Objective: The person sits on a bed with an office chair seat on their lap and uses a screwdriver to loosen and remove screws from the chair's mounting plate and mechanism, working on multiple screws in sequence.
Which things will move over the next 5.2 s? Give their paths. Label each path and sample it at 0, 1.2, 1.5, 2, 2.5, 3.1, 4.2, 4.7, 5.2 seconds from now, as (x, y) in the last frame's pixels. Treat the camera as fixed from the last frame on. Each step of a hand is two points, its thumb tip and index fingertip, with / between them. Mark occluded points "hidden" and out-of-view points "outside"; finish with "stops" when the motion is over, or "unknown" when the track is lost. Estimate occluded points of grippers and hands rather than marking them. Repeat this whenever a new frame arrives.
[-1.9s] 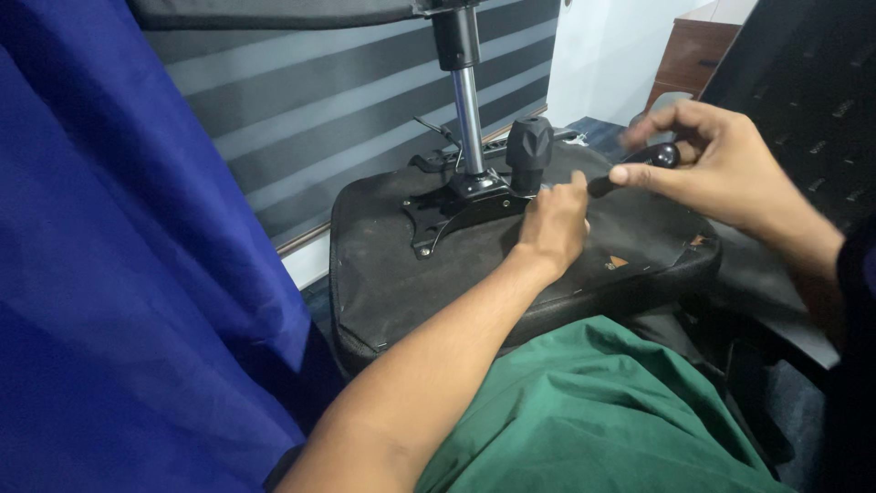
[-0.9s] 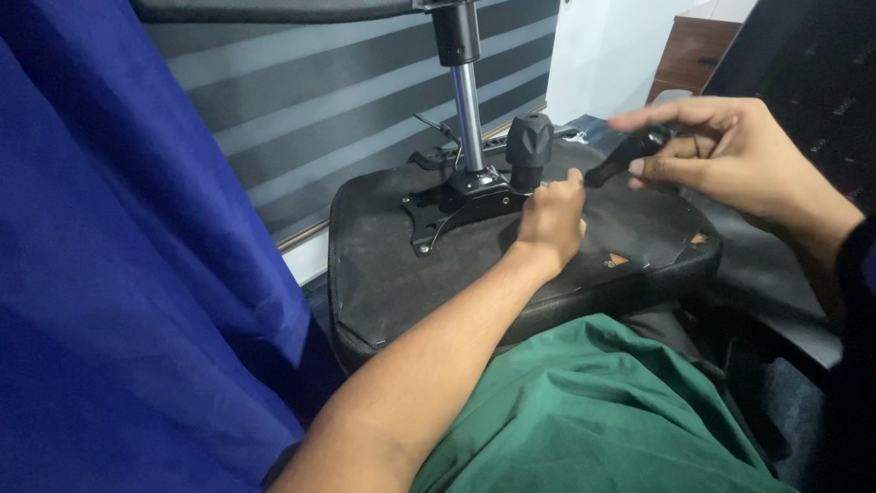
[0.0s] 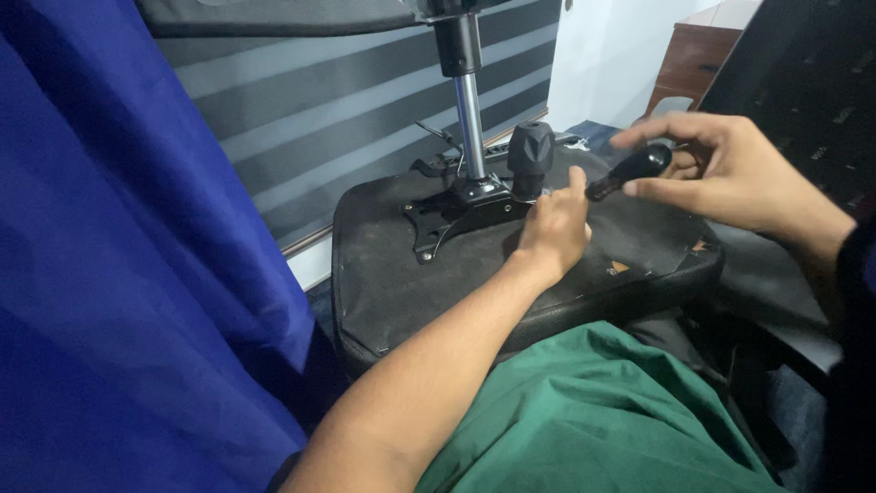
left hand: (577, 216)/(572, 181) (578, 202)/(579, 197) (573, 214)/(575, 192) (569, 211)/(574, 195) (580, 207)/(575, 198) (576, 205)/(583, 203) (576, 218)/(576, 192) stops
right hand: (633, 197)/(626, 153) (625, 176)/(659, 162) (625, 187)/(628, 157) (633, 181)/(650, 155) (628, 172)/(654, 153) (624, 183)/(653, 155) (643, 191)/(630, 151) (648, 178)/(637, 148) (640, 180)/(636, 147)

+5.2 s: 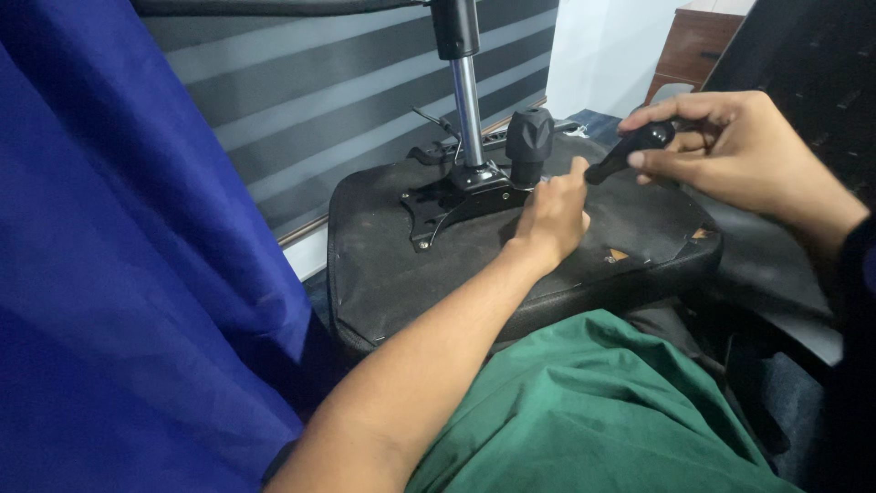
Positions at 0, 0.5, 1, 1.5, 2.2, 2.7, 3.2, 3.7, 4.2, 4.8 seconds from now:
black-handled screwdriver: (609, 164) (611, 161) (612, 162) (612, 160) (616, 167) (619, 165) (614, 165) (609, 163) (592, 129) (457, 148)
left hand: (577, 205)/(578, 179) (572, 201)/(579, 177) (575, 203)/(581, 177) (573, 199)/(578, 181) (570, 199)/(583, 179) (566, 198)/(583, 180) (569, 199)/(582, 187) (566, 202)/(575, 187) (538, 184)/(536, 179) (439, 231)/(443, 222)
right hand: (642, 167)/(638, 134) (639, 157)/(640, 124) (641, 160)/(641, 129) (642, 154)/(644, 121) (639, 161)/(651, 128) (631, 163)/(640, 127) (627, 154)/(629, 123) (640, 172)/(629, 136) (642, 80)/(647, 68) (456, 87)/(462, 66)

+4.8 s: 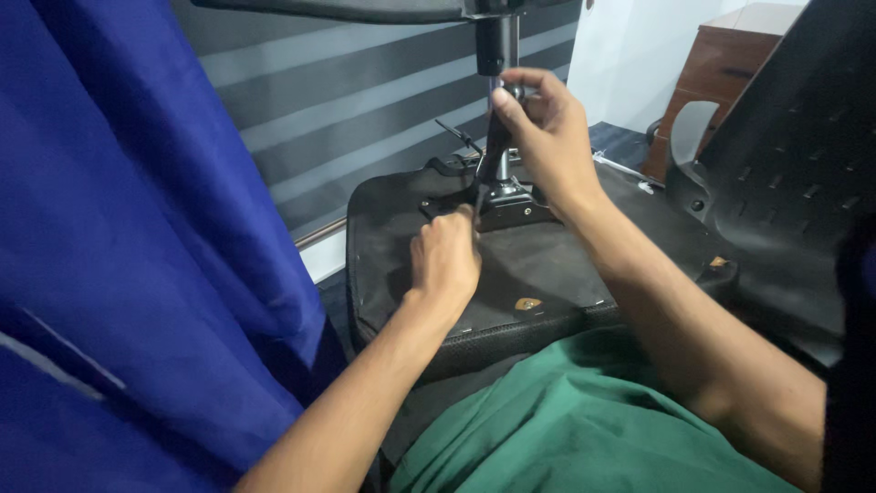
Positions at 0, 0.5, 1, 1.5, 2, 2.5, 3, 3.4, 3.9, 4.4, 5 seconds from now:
black-handled screwdriver: (491, 156) (451, 163) (461, 173) (469, 176) (461, 174) (463, 175) (454, 175) (467, 181) (468, 184) (479, 185) (476, 188)
left hand: (466, 238)/(471, 229) (455, 235)/(450, 235) (452, 238)/(449, 238) (444, 242)/(449, 237) (444, 248)/(448, 237) (449, 243)/(448, 236) (450, 248)/(449, 238) (451, 243)/(450, 244) (444, 245)/(445, 243) stops
right hand: (495, 96)/(501, 76) (442, 96)/(430, 90) (455, 116)/(455, 92) (469, 137)/(461, 97) (450, 136)/(444, 97) (452, 135)/(433, 98) (456, 153)/(433, 108) (436, 151)/(435, 99) (463, 155)/(454, 112) (472, 151)/(471, 115) (483, 165)/(464, 147)

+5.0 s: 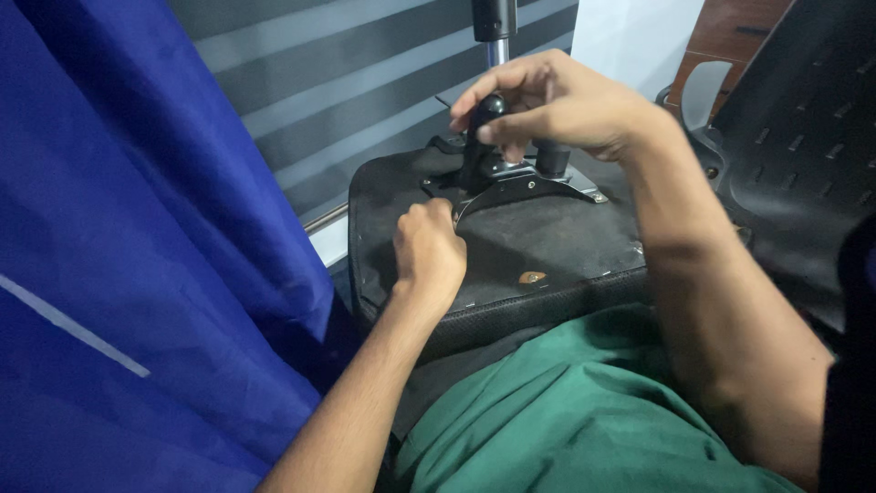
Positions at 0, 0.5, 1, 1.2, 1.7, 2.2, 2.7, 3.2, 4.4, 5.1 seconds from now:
right hand: (480, 138)/(459, 119) (482, 133)/(460, 110) (478, 142)/(460, 109) (476, 134)/(479, 103) (481, 134)/(460, 104) (478, 141)/(466, 106) (474, 144)/(472, 115) (487, 141)/(469, 111) (460, 119)/(492, 108) (482, 145)/(467, 127)

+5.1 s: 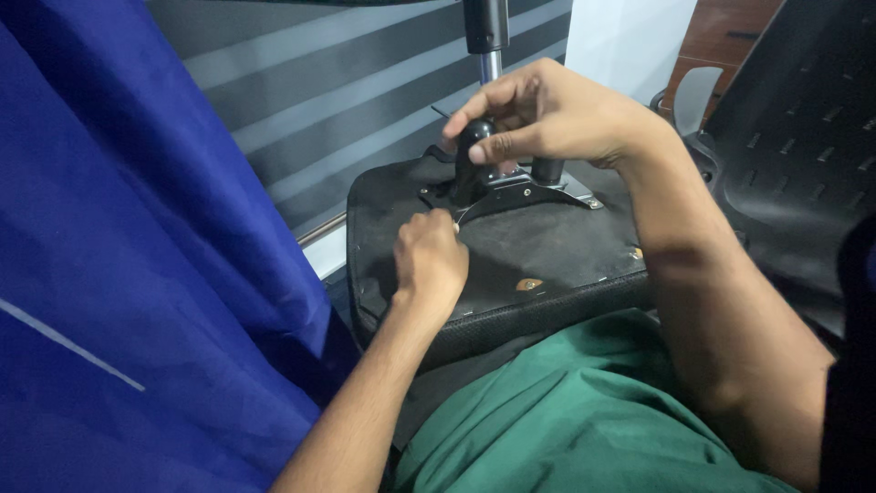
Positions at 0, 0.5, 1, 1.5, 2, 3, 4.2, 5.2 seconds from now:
left hand: (450, 234)/(448, 229) (448, 229)/(444, 229) (444, 237)/(446, 231) (444, 233)/(445, 226) (447, 236)/(447, 225) (459, 224)/(448, 231) (444, 235)/(443, 230) (461, 216)/(447, 227)
right hand: (475, 156)/(461, 139) (488, 154)/(461, 129) (472, 149)/(453, 133) (472, 155)/(451, 128) (466, 149)/(449, 106) (453, 109)/(478, 118) (454, 119)/(466, 122) (453, 118)/(484, 122)

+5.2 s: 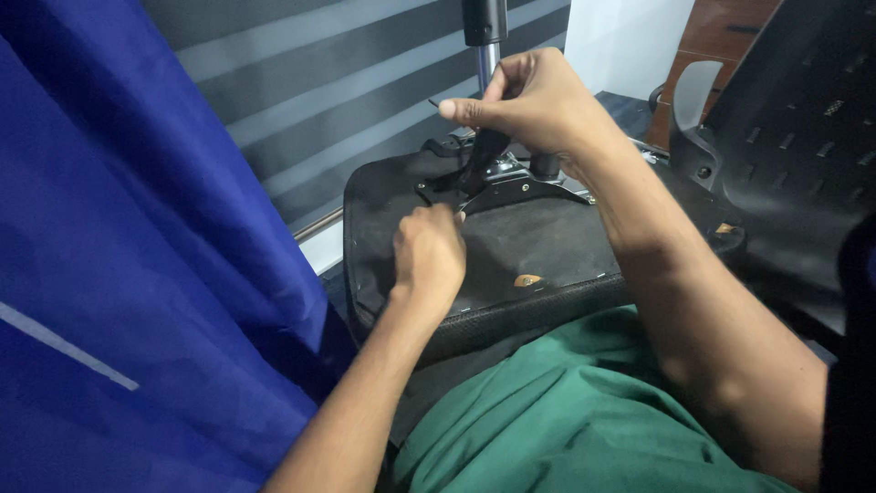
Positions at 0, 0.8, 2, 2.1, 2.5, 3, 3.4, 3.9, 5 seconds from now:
black-handled screwdriver: (476, 164) (471, 162) (464, 161) (467, 159) (460, 162) (445, 157) (445, 157) (448, 156) (469, 160)
left hand: (461, 211)/(447, 222) (453, 223)/(450, 226) (452, 223)/(444, 226) (450, 224)/(443, 225) (446, 228)/(443, 228) (452, 222)/(442, 223) (452, 216)/(443, 221) (446, 215)/(442, 222) (453, 214)/(455, 202)
right hand: (454, 110)/(485, 114) (490, 130)/(475, 109) (439, 102)/(497, 98) (447, 107)/(505, 103) (448, 130)/(467, 100) (440, 96)/(434, 77) (417, 102)/(427, 81) (425, 100)/(438, 92) (444, 88)/(467, 68)

